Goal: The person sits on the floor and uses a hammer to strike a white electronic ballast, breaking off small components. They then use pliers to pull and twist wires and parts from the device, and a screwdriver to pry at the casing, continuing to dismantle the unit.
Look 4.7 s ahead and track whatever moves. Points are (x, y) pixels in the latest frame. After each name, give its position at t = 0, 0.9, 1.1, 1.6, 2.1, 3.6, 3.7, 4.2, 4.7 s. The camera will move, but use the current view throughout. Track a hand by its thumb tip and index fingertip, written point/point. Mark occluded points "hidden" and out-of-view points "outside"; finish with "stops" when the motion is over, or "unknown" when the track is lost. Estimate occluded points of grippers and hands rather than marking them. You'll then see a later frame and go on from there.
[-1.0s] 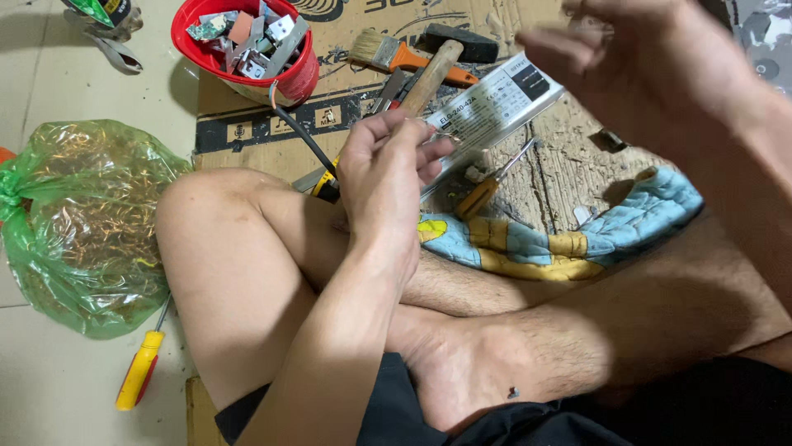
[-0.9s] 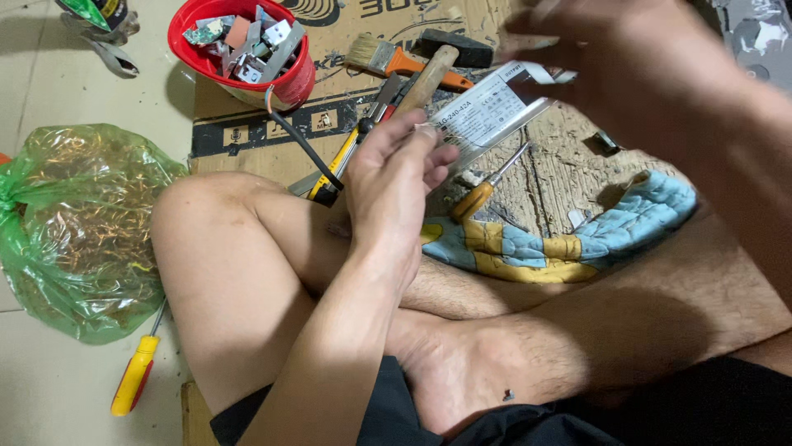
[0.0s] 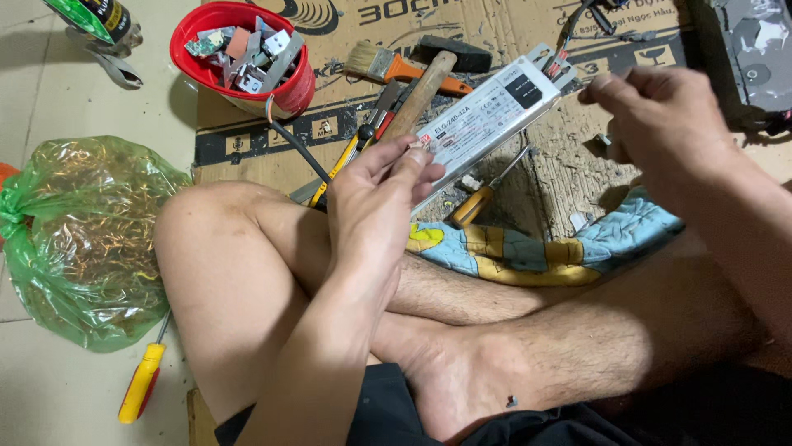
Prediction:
small copper-wound coil component: (417, 147) (407, 142) (446, 154) (454, 144) (470, 150) (452, 171) (452, 170) (443, 168) (430, 167)
left hand: (420, 155)/(417, 140) (409, 151)/(405, 132) (449, 158)/(450, 141) (458, 155)/(460, 137) (466, 156)/(470, 143) (450, 172)/(458, 166) (447, 173)/(454, 166) (441, 172)/(445, 164) (433, 164)/(442, 173)
right hand: (593, 76)/(584, 102) (524, 123)/(533, 95) (463, 160)/(471, 196) (510, 123)/(503, 160) (557, 91)/(554, 131) (470, 172)/(494, 198) (481, 173)/(512, 196) (478, 162)/(473, 159) (485, 171)/(504, 166)

